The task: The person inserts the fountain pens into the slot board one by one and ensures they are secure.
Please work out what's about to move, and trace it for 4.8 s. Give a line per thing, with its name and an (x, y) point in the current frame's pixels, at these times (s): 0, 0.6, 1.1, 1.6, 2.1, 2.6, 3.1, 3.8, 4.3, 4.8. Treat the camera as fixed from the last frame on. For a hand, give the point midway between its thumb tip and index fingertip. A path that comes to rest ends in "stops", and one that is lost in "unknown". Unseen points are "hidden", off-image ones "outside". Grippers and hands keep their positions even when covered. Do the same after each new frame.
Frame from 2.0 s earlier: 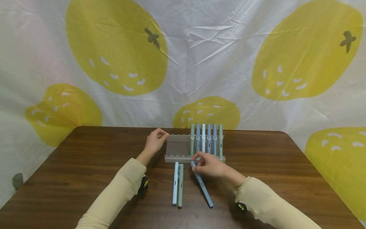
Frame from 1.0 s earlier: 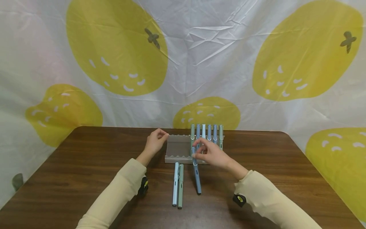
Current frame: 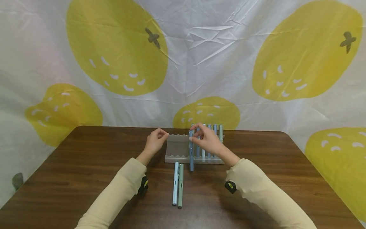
blue fountain pen: (192, 151) (189, 140) stops
right hand: (192, 133) (191, 124) (192, 124) (190, 128) (190, 128) (189, 131) (188, 129) (188, 129) (189, 128) (190, 139)

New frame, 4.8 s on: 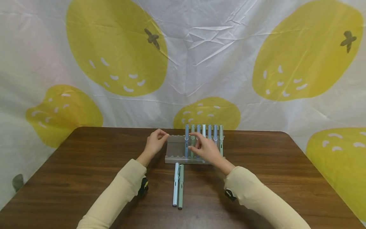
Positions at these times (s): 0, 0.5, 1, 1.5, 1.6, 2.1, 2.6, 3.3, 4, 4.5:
green fountain pen: (181, 186) (181, 186) (181, 186) (181, 186) (181, 187) (187, 189) (192, 189) (189, 179) (187, 166) (185, 156)
right hand: (191, 139) (191, 152) (186, 162) (183, 166) (182, 166) (183, 170) (186, 169) (187, 158) (185, 147) (185, 138)

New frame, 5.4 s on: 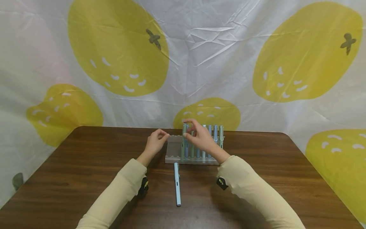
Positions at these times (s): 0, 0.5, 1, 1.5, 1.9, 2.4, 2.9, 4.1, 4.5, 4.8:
right hand: (185, 127) (186, 125) (185, 128) (184, 128) (184, 130) (183, 131) (183, 129) (184, 128) (185, 138) (185, 147)

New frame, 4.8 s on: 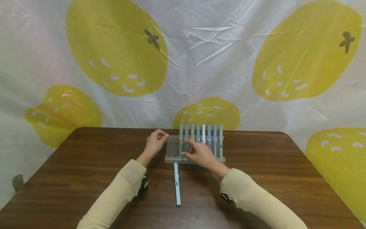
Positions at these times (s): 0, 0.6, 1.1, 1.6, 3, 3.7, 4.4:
pale blue fountain pen: (177, 184) (177, 184) (177, 184) (178, 186) (189, 190) (189, 186) (186, 177)
right hand: (185, 147) (181, 160) (179, 165) (179, 166) (182, 170) (182, 165) (183, 154)

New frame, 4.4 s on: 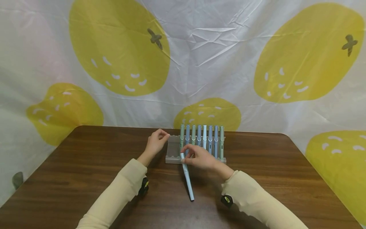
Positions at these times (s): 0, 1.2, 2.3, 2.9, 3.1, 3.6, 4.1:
pale blue fountain pen: (187, 177) (180, 141) (177, 142) stops
right hand: (184, 154) (182, 124) (180, 128) stops

